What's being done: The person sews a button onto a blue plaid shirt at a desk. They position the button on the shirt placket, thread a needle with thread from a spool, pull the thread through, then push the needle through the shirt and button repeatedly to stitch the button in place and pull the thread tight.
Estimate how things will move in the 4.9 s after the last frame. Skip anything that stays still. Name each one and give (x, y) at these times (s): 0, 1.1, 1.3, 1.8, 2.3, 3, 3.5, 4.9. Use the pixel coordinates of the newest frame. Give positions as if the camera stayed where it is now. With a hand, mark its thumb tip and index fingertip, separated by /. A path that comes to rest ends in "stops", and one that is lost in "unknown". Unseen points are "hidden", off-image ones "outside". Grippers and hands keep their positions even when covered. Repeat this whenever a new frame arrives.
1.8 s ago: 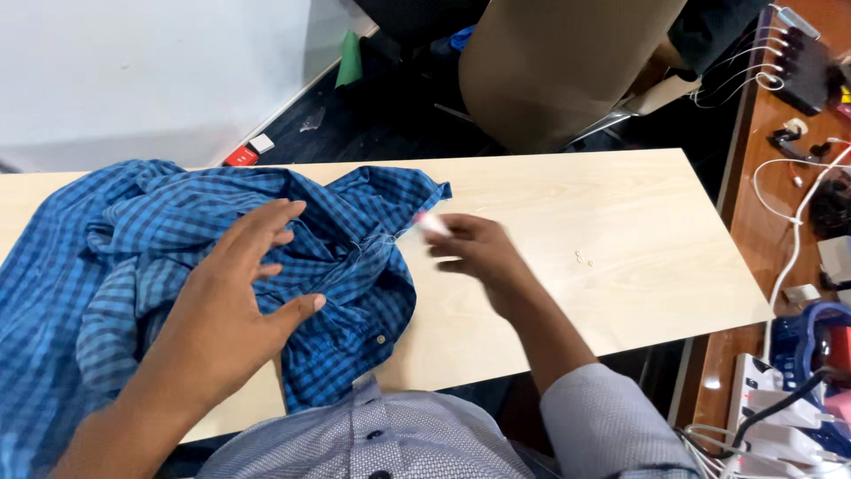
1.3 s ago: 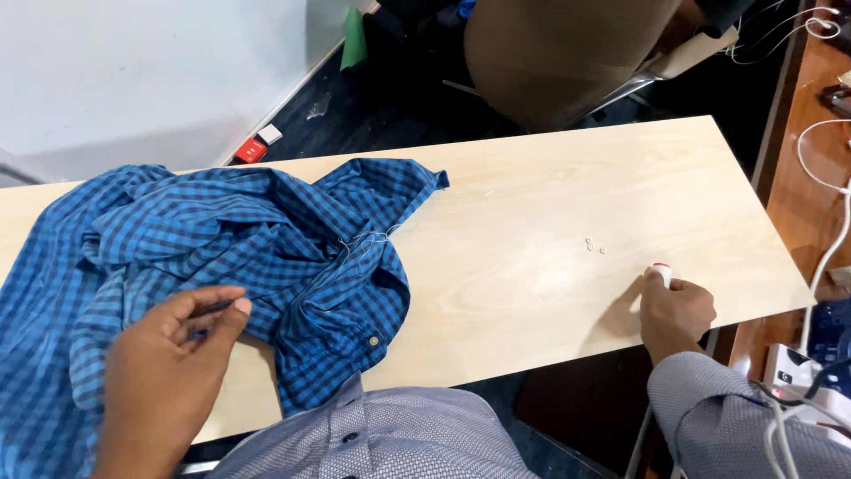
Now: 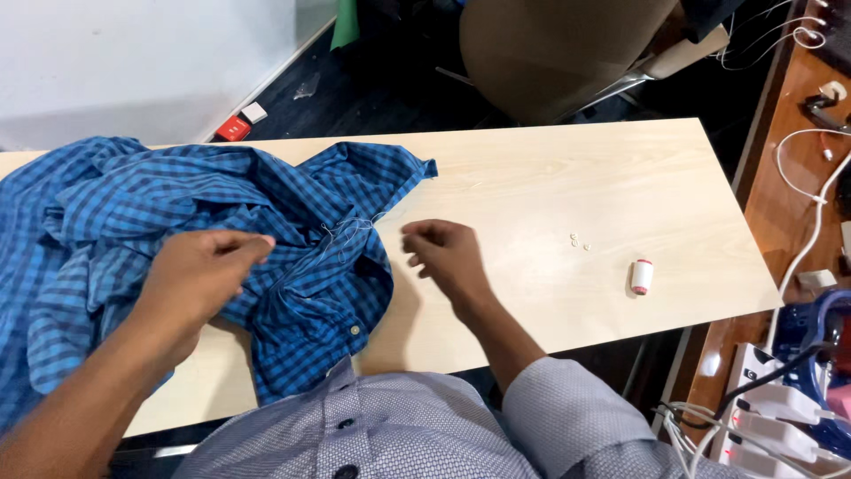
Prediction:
sewing needle: hidden (301, 212) (290, 197) (279, 191) (265, 185) (252, 182) (242, 179) (226, 176)
length of white thread: (348, 234) (328, 207) (308, 205) (284, 194) (253, 179) (252, 173) (251, 169) (235, 164)
left hand: (267, 245)/(268, 254) (294, 198)/(304, 211) (269, 180)/(284, 191) (259, 175)/(270, 189) (242, 169)/(256, 183) (233, 163)/(247, 179) (216, 148)/(231, 156) (173, 130)/(207, 146)
right hand: (411, 239)/(405, 236) (338, 229)/(331, 228) (315, 213)/(315, 203) (267, 199)/(271, 191) (282, 191)/(279, 201) (253, 179)/(257, 176) (291, 184)/(283, 197) (251, 194)/(240, 202)

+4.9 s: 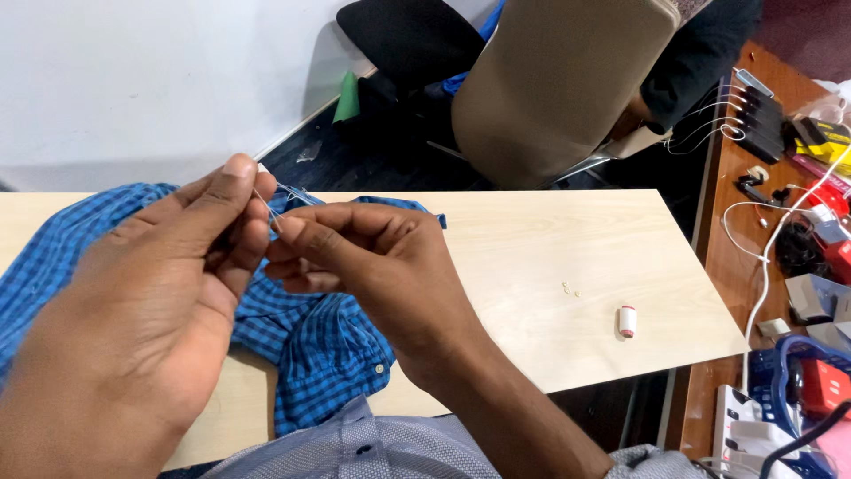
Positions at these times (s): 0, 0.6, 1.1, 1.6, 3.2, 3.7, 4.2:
sewing needle: (266, 208) (265, 220) (266, 218) (307, 237) hidden hidden hidden
length of white thread: (293, 194) (290, 195) (291, 199) (278, 225) (225, 254) (216, 257) (215, 288)
left hand: (226, 164)/(249, 179) (247, 172)/(254, 172) (257, 176)/(253, 170) (222, 191)/(242, 198) unknown
right hand: (296, 223)/(278, 232) (287, 249)/(267, 240) (292, 223)/(262, 253) (316, 242)/(313, 257) (494, 241)/(492, 233) (494, 235)/(495, 232) (396, 288)/(399, 293)

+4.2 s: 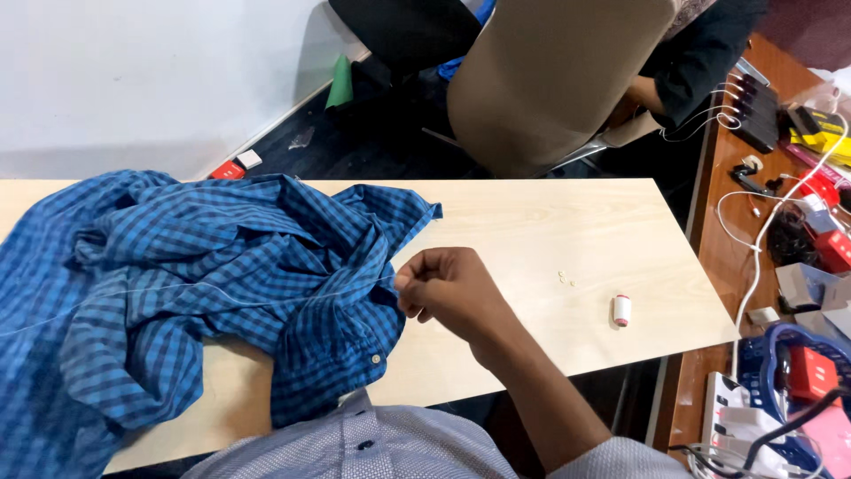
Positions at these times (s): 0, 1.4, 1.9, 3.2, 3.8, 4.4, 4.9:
length of white thread: (213, 287) (71, 338) (273, 291) (51, 339) (36, 350) (81, 325) (102, 328)
right hand: (399, 286)/(402, 290) (339, 237)/(314, 250) (295, 294)/(279, 307) (267, 375)/(268, 360) (295, 316)/(304, 321) (319, 284)/(328, 286) (329, 283)/(351, 276)

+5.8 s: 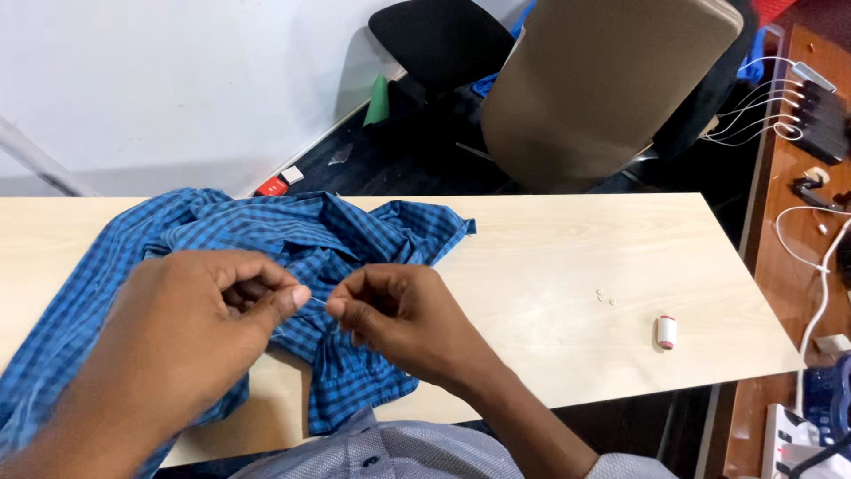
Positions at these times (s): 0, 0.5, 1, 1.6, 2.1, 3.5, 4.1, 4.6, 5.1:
length of white thread: (318, 301) (323, 294) (344, 286) (351, 268) (315, 297) (350, 332) (397, 346) (326, 347) (402, 354)
left hand: (298, 300)/(288, 297) (286, 299)/(272, 292) (318, 299)/(305, 288) (263, 310)/(251, 303) (152, 334)/(148, 329) (320, 336)/(308, 332) (358, 347)/(346, 346) (362, 371)/(330, 347) (394, 332)/(361, 327)
right hand: (331, 303)/(333, 313) (358, 299)/(364, 300) (373, 284)/(382, 287) (473, 229)/(460, 229) (587, 260)/(575, 249) (361, 374)/(340, 321) (494, 303)/(489, 257) (365, 393)/(346, 355) (411, 332)/(414, 332)

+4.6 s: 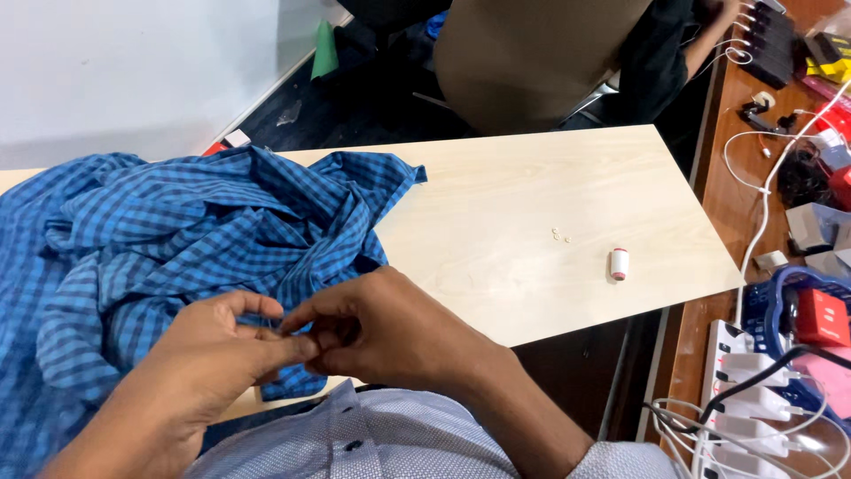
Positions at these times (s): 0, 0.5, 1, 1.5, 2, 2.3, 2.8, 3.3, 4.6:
blue plaid shirt: (186, 255) (186, 255) (186, 255) (185, 254) (203, 232) (242, 218) (247, 213) (257, 220) (207, 259)
length of white thread: (273, 323) (354, 324) hidden hidden hidden hidden hidden hidden hidden
left hand: (316, 345)/(284, 323) (344, 302)/(313, 300) (293, 280)/(265, 269) (76, 284)/(118, 249) (132, 221)/(178, 213) (165, 172)/(192, 164) (148, 155)/(189, 150) (176, 160)/(206, 158) (205, 298)/(184, 300)
right hand: (312, 367)/(290, 330) (363, 300)/(369, 301) (463, 263)/(451, 256) (401, 230)/(391, 237) (288, 286)/(300, 226) (297, 278)/(298, 250) (319, 265)/(307, 249) (328, 235)/(313, 244) (461, 273)/(472, 268)

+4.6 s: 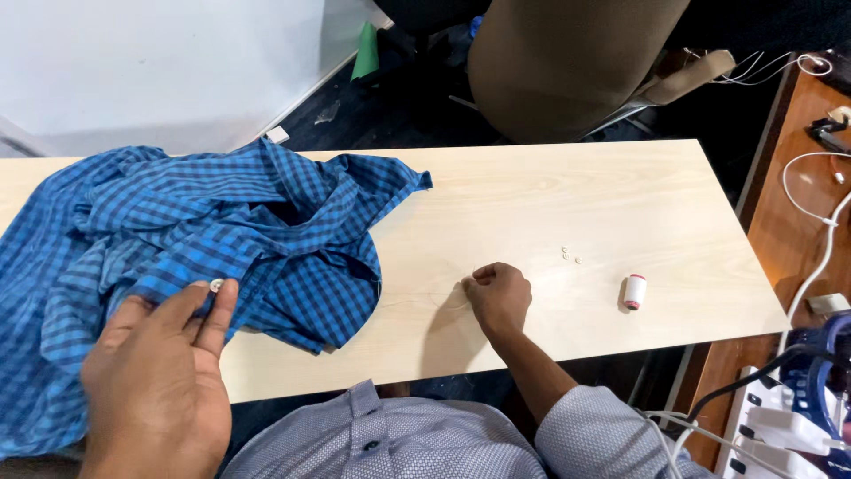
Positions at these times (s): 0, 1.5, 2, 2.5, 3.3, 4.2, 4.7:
blue plaid shirt: (186, 253) (168, 256) (181, 240) (179, 244) (190, 263) (189, 259) (199, 253)
sewing needle: hidden (448, 287) (448, 287) (448, 287) (448, 287) (471, 288) (482, 274)
length of white thread: hidden (429, 301) hidden hidden (466, 291) (447, 288) (464, 287)
small white button: (577, 259) hidden (274, 225) (254, 242) (221, 290) (244, 284) (250, 278)
left hand: (199, 287)/(180, 287) (216, 260)/(222, 268) (254, 252)/(256, 226) (250, 253)/(241, 226) (217, 290)/(201, 289) (246, 285)/(231, 281) (251, 283)/(238, 279)
right hand: (466, 281)/(478, 277) (487, 194)/(485, 195) (297, 209)/(288, 224) (277, 227)/(269, 231) (479, 287)/(482, 286) (474, 284)/(473, 286) (491, 263)/(491, 264)

